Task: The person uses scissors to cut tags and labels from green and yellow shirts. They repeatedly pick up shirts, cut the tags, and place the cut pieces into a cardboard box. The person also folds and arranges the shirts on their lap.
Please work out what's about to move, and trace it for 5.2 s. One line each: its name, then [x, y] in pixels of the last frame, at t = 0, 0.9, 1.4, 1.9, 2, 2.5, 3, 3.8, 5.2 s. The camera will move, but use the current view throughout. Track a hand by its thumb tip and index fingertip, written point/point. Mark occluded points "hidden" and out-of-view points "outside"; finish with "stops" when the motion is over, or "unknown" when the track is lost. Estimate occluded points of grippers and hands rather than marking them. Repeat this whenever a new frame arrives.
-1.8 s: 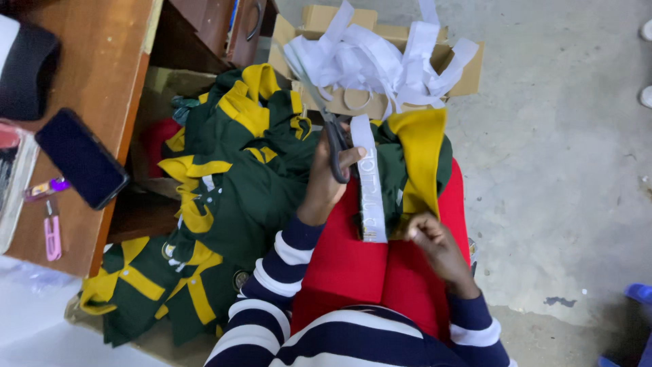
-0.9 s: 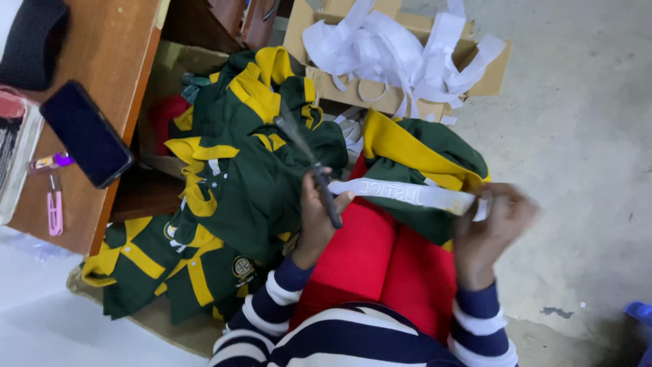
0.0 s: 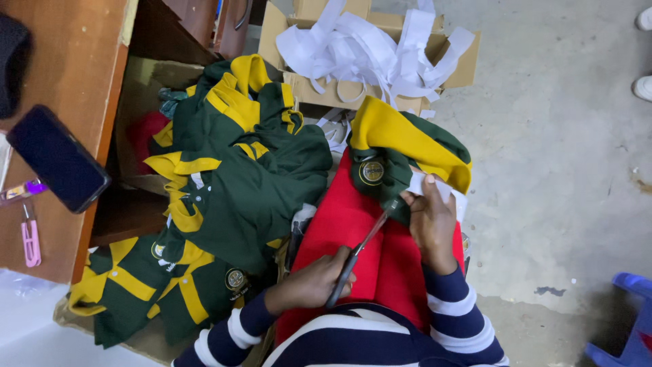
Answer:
black-handled scissors: [361, 248] [368, 226] [360, 224] [363, 182] [363, 156] [321, 170] [321, 180] [366, 264] outside
small white piece of label backing: hidden hidden hidden hidden hidden hidden hidden [425, 201] [370, 214]
left hand: [352, 293]/[350, 276] [363, 269]/[362, 247] [360, 271]/[365, 247] [397, 208]/[383, 190] [396, 191]/[386, 162] [355, 209]/[342, 182] [345, 224]/[340, 202] [358, 309]/[354, 295] outside
right hand: [433, 181]/[416, 176] [395, 203]/[387, 208] [464, 212]/[460, 208] [417, 242]/[414, 253] [392, 258]/[389, 266] [421, 253]/[402, 235] [395, 251]/[386, 253] [429, 206]/[423, 211] [373, 221]/[369, 211]

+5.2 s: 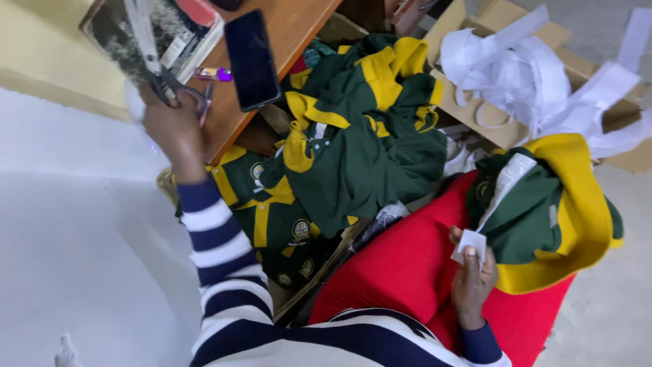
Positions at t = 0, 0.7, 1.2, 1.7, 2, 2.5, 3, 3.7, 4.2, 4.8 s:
black-handled scissors: [154, 65] [191, 95] stops
green polo shirt with yellow collar: [540, 209] [544, 209] [548, 221] [623, 197] [515, 239] [502, 245] [502, 247] [516, 255] [526, 252] [524, 246]
small white piece of label backing: [471, 247] [628, 127] hidden hidden hidden hidden hidden hidden hidden hidden
left hand: [182, 95]/[148, 78] [465, 181]/[465, 166] [526, 233]/[542, 224] [607, 244]/[638, 247] [470, 230]/[477, 219] [447, 247]/[465, 239] [492, 269]/[529, 241] [479, 245]/[479, 234] [505, 297]/[516, 291] [509, 285]/[515, 283]
right hand: [473, 256]/[470, 244] [621, 127]/[606, 135] [558, 187]/[562, 185] [608, 359]/[650, 327] [505, 361]/outside [518, 293]/[536, 283] [548, 294]/[548, 286] [540, 316]/[535, 302] [514, 320]/[501, 303] [502, 288]/[509, 278]

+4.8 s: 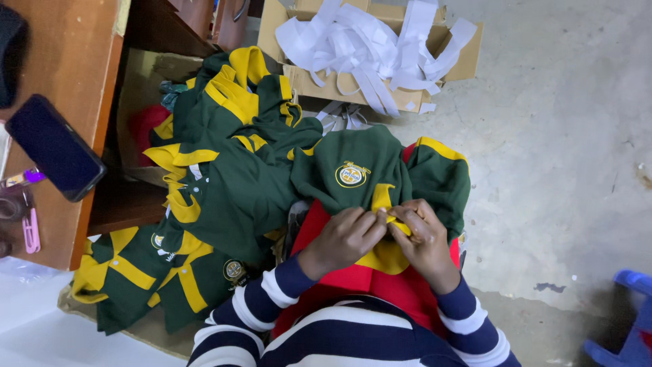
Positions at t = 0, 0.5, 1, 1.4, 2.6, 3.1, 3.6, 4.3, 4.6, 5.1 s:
green polo shirt with yellow collar: [379, 186] [378, 187] [386, 194] [381, 197] [411, 112] [426, 136] [381, 130] [382, 189] [381, 184] [374, 191]
left hand: [385, 223]/[386, 219] [377, 241]/[380, 230] [326, 208]/[336, 200] [306, 212]/[317, 208] [239, 88]/[261, 81] [181, 84]/[213, 104] [182, 125]/[203, 117] [371, 257]/[373, 268] [368, 185]/[383, 165] [337, 263]/[343, 260]
right hand: [389, 226]/[387, 215] [387, 231]/[385, 225] [448, 236]/[443, 220] [442, 247]/[442, 243] [587, 84]/[583, 85] [610, 107]/[588, 96] outside/[630, 191] [410, 208]/[413, 198] [409, 218]/[405, 186] [399, 278]/[413, 271]

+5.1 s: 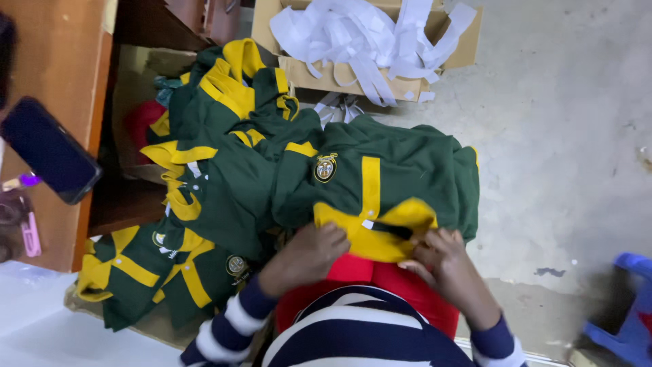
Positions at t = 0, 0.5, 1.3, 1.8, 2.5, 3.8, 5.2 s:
green polo shirt with yellow collar: [377, 186] [380, 185] [385, 195] [388, 186] [386, 205] [316, 73] [253, 189]
left hand: [339, 257]/[345, 254] [334, 273]/[335, 234] [311, 229]/[317, 228] [315, 212]/[308, 202] [310, 275]/[307, 266] outside [115, 218]/[120, 236]
right hand: [401, 273]/[416, 266] [421, 244]/[445, 244] [447, 244]/[439, 244] [459, 227]/[455, 226] [450, 317]/[461, 316] outside [338, 210]/[337, 191]

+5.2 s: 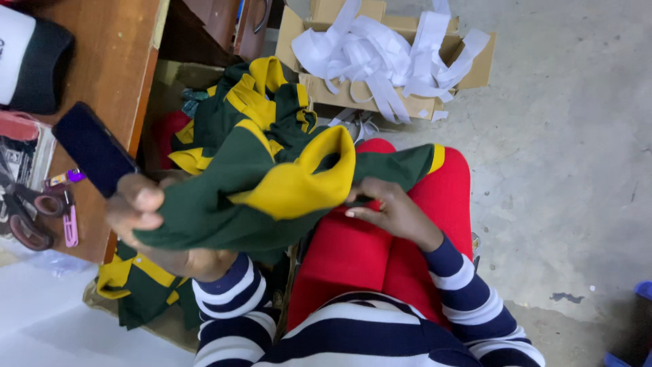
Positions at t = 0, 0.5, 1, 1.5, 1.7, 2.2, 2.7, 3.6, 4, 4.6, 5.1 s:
green polo shirt with yellow collar: [270, 194] [257, 193] [302, 110] [253, 73] [204, 147] [430, 186] [415, 201] [410, 193] [410, 187] [351, 206] [345, 197]
left hand: [148, 216]/[151, 233] [134, 215]/[124, 226] [100, 74]/[113, 60] [59, 100]/[61, 84] [31, 72]/[43, 81] [442, 92]/[462, 66] [325, 214]/[343, 206] [331, 139]/[341, 124] [289, 111]/[300, 97] [185, 240]/[192, 240] [182, 216]/[186, 210]
right hand: [349, 216]/[348, 197] [357, 188]/[354, 184] [494, 68]/[482, 66] [442, 111]/[431, 118] [355, 232]/[352, 237] [512, 271]/[511, 272] [404, 289]/[412, 254] [431, 265]/[422, 254] [436, 268]/[429, 253] [441, 306]/[428, 292] [452, 277]/[442, 261]

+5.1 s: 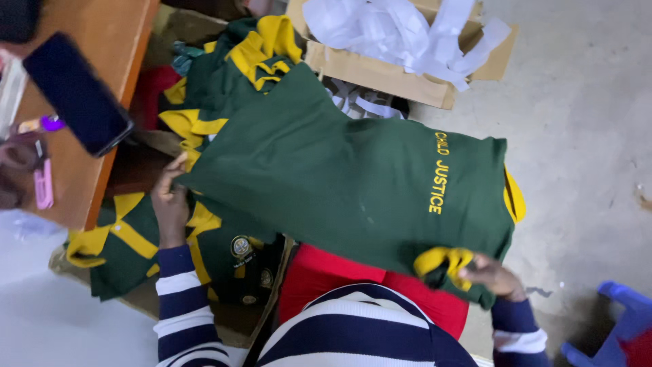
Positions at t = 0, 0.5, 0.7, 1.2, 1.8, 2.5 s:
green polo shirt with yellow collar: [362, 183] [364, 156] [374, 158] [371, 162] [355, 189] [362, 181]
left hand: [184, 185]/[190, 179] [216, 136]/[217, 123] [244, 152]/[245, 137] [175, 120]/[177, 136] [204, 179]/[198, 187] [274, 171]/[277, 166]
right hand: [457, 276]/[447, 259] [510, 239]/[493, 218] [504, 226]/[492, 220] [588, 190]/[602, 216] [490, 270]/[485, 272] [517, 204]/[511, 215]

